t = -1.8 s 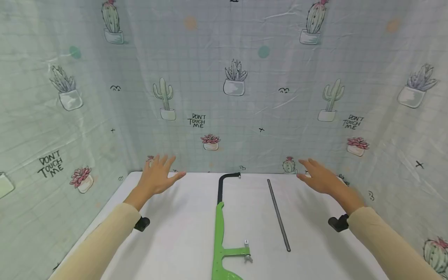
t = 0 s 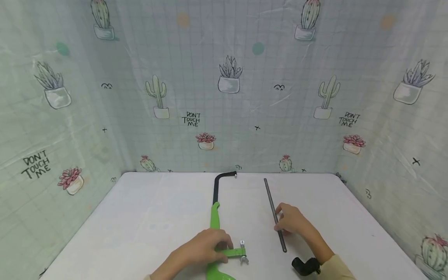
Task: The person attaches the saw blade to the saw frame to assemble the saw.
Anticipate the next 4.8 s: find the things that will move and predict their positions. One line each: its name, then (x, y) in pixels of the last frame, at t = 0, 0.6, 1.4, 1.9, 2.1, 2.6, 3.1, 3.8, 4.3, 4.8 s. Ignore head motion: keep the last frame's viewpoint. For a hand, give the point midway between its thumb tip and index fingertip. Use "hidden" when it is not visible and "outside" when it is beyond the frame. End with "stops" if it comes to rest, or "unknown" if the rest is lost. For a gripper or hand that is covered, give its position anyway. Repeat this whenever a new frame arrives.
thin grey saw blade: (275, 215) (274, 215) (270, 212) (267, 212) (266, 213) (258, 212) (251, 208) (246, 207) stops
right hand: (275, 222) (275, 218) (270, 218) (267, 217) (265, 217) (257, 217) (252, 215) (247, 215) stops

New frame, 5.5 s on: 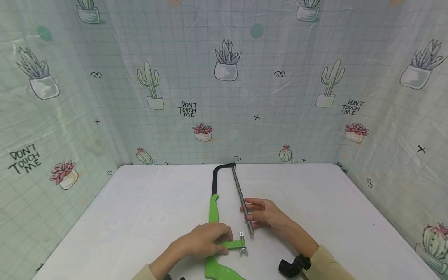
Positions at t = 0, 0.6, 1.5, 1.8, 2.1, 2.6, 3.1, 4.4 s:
right hand: (245, 209) (246, 208) (246, 208) (245, 208) (245, 209) (241, 212) (240, 214) (240, 216)

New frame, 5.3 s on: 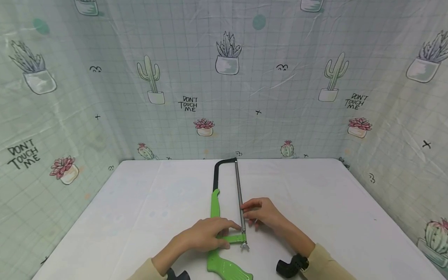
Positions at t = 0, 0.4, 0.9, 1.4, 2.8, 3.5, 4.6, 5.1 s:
right hand: (240, 213) (241, 214) (241, 214) (248, 237) (247, 257) stops

